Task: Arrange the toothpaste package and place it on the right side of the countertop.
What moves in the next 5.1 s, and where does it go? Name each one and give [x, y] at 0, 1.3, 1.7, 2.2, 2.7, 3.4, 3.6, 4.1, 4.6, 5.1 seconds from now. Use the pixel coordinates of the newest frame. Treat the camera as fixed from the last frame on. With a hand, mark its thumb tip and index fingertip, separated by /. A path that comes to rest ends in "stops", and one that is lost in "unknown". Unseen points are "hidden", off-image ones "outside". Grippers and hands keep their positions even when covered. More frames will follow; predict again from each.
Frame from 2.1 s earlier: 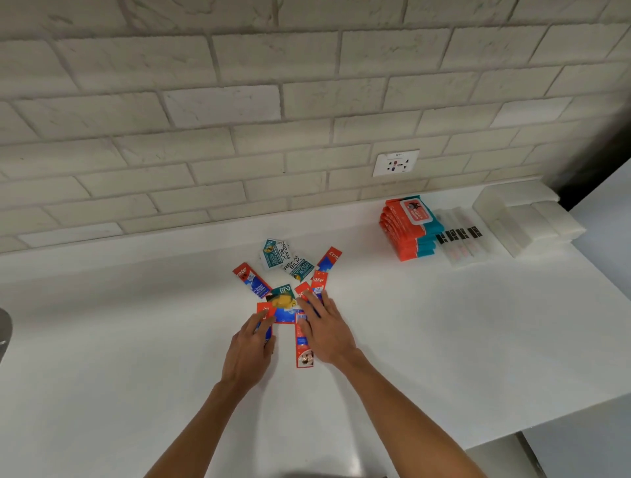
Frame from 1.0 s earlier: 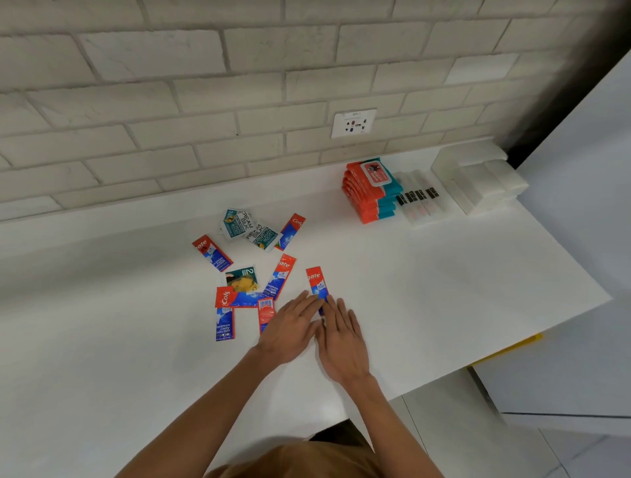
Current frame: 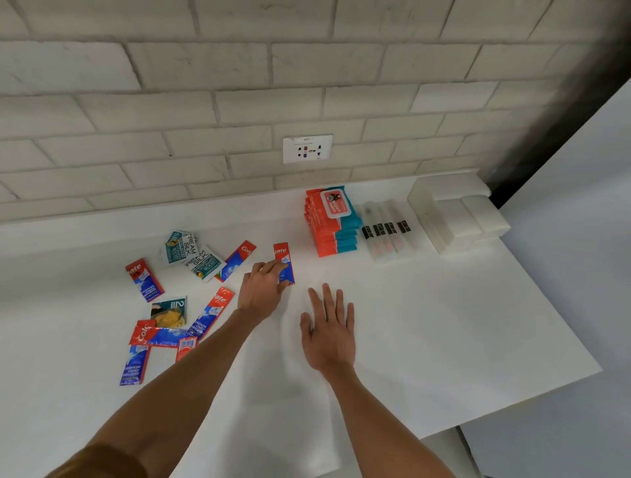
red and blue toothpaste sachet: [284, 263] [292, 233] stops
red and blue toothpaste sachet: [236, 260] [236, 260] [236, 260] [244, 252] [263, 268] [280, 293] [280, 291] [276, 274] [276, 253] [277, 238]
left hand: [285, 283]/[281, 265] [297, 249]/[293, 230] [291, 243]/[287, 226] [236, 264]/[236, 252] [262, 288]/[263, 277] [268, 337]/[270, 314] [271, 338]/[275, 320] [273, 301]/[273, 284] [277, 273]/[275, 261] [276, 252]/[275, 244]
right hand: [308, 313]/[317, 288] [310, 311]/[317, 288] [311, 312]/[318, 287] [310, 313]/[318, 288] [310, 313]/[318, 288] [299, 339]/[298, 317] [288, 340]/[288, 313] [291, 316]/[290, 291] [300, 302]/[307, 279] [300, 302]/[306, 278]

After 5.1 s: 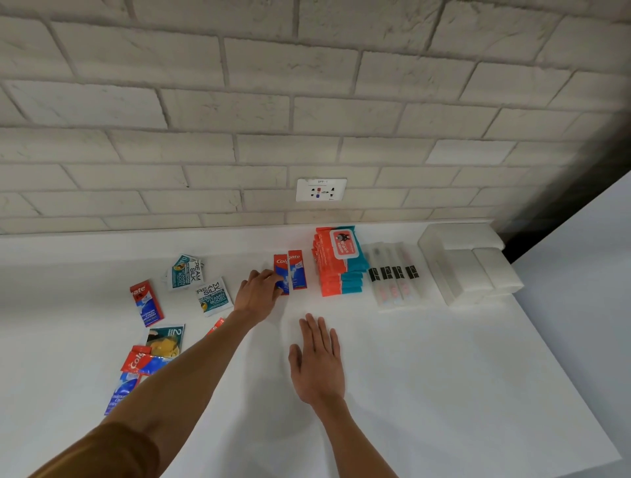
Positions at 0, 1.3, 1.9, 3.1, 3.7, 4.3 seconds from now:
red and blue toothpaste sachet: [169, 444] [169, 444] [169, 444] [60, 465] outside [70, 439]
left hand: [279, 288]/[279, 279] [284, 285]/[282, 272] [253, 316]/[255, 301] [168, 379]/[180, 361] [134, 429]/[145, 420] [171, 394]/[175, 379]
right hand: [297, 345]/[306, 319] [296, 344]/[306, 319] [297, 345]/[307, 319] [150, 463]/[162, 429] [173, 399]/[159, 395] [190, 394]/[190, 382]

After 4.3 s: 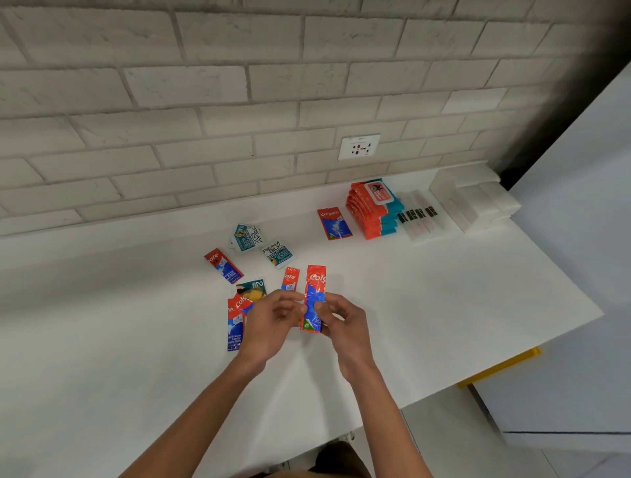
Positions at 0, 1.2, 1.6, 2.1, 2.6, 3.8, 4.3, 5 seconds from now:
red and blue toothpaste sachet: [314, 298] [331, 225] stops
red and blue toothpaste sachet: [290, 281] [290, 281] [290, 281] [290, 281] [290, 281] [289, 289] [292, 287] [336, 266]
left hand: [304, 307]/[301, 298] [325, 236]/[326, 228] [325, 229]/[322, 226] [340, 237]/[330, 224] [338, 240]/[331, 227] [288, 296]/[280, 287] [290, 302]/[282, 292] [334, 282]/[332, 276]
right hand: [318, 304]/[316, 296] [384, 281]/[379, 266] [384, 281]/[380, 267] [384, 281]/[380, 266] [384, 281]/[380, 266] [330, 326]/[333, 305] [329, 327]/[332, 305] [345, 287]/[348, 284]

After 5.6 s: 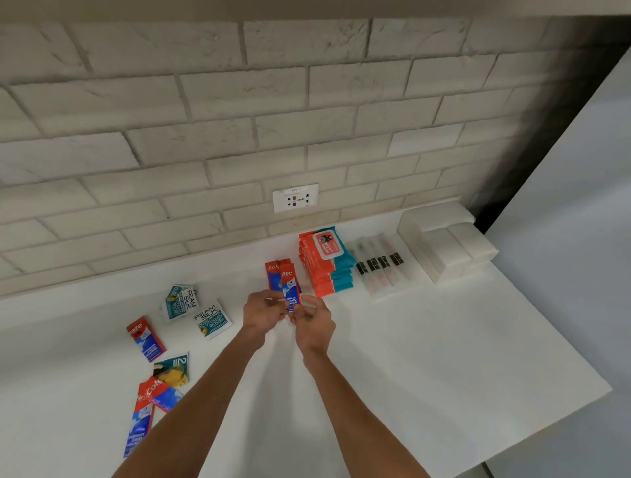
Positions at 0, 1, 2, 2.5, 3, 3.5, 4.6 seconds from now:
white and teal Cream Silk sachet: [212, 319] [212, 319] [212, 319] [212, 319] [211, 317] [233, 328] [247, 290]
left hand: [287, 305]/[282, 298] [278, 308]/[277, 289] [278, 306]/[278, 289] [251, 320]/[249, 304] [210, 352]/[204, 330] [226, 369]/[224, 341] [224, 355]/[216, 329]
right hand: [297, 306]/[301, 299] [296, 293]/[296, 283] [280, 309]/[287, 288] [272, 325]/[278, 302] [250, 382]/[255, 360] [247, 378]/[251, 353] [237, 325]/[248, 302]

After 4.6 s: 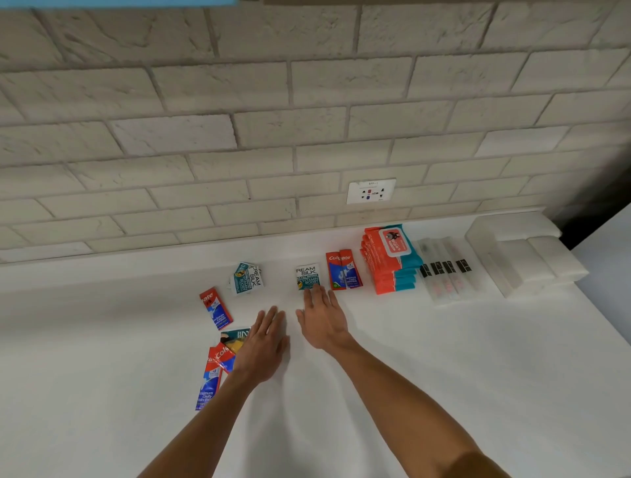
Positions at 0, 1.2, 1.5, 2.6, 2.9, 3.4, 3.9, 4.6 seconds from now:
red and blue toothpaste sachet: [225, 359] [225, 359] [240, 369] [258, 365] [285, 343] [334, 295] [336, 269] [336, 271]
white and teal Cream Silk sachet: [308, 277] [309, 266] stops
left hand: [286, 335]/[279, 309] [279, 331]/[275, 307] [229, 340]/[229, 329] [243, 355]/[241, 345] [273, 336]/[271, 325] [331, 318]/[330, 308] [332, 283]/[329, 274] [333, 282]/[327, 273]
right hand: [299, 309]/[310, 288] [296, 293]/[304, 278] [276, 337]/[276, 322] [263, 400]/[261, 385] [295, 378]/[299, 370] [347, 326]/[349, 317] [367, 334]/[364, 321] [366, 337]/[364, 322]

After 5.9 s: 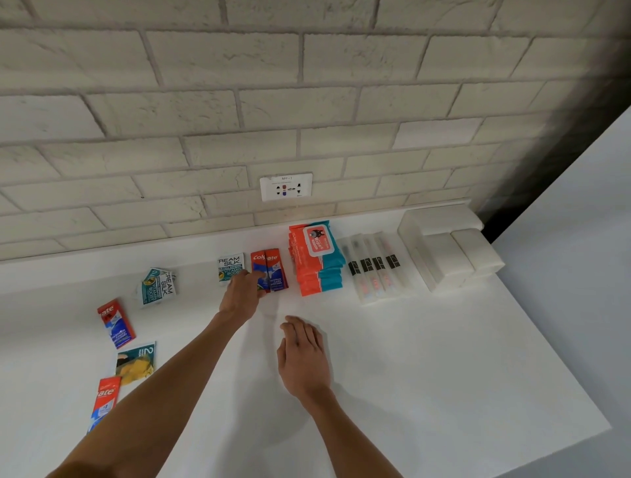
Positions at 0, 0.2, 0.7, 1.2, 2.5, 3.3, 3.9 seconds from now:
red and blue toothpaste sachet: [104, 402] [104, 402] [104, 402] [108, 413] [151, 383] [263, 301] [273, 271]
left hand: [266, 296]/[261, 276] [262, 296]/[258, 274] [180, 368]/[181, 354] [86, 403]/[91, 387] [114, 368]/[117, 360] [253, 313]/[248, 310] [260, 281]/[264, 281]
right hand: [282, 344]/[283, 326] [283, 343]/[284, 327] [256, 375]/[256, 353] [120, 456]/[120, 429] [145, 424]/[152, 417] [284, 334]/[282, 333] [299, 343]/[297, 326]

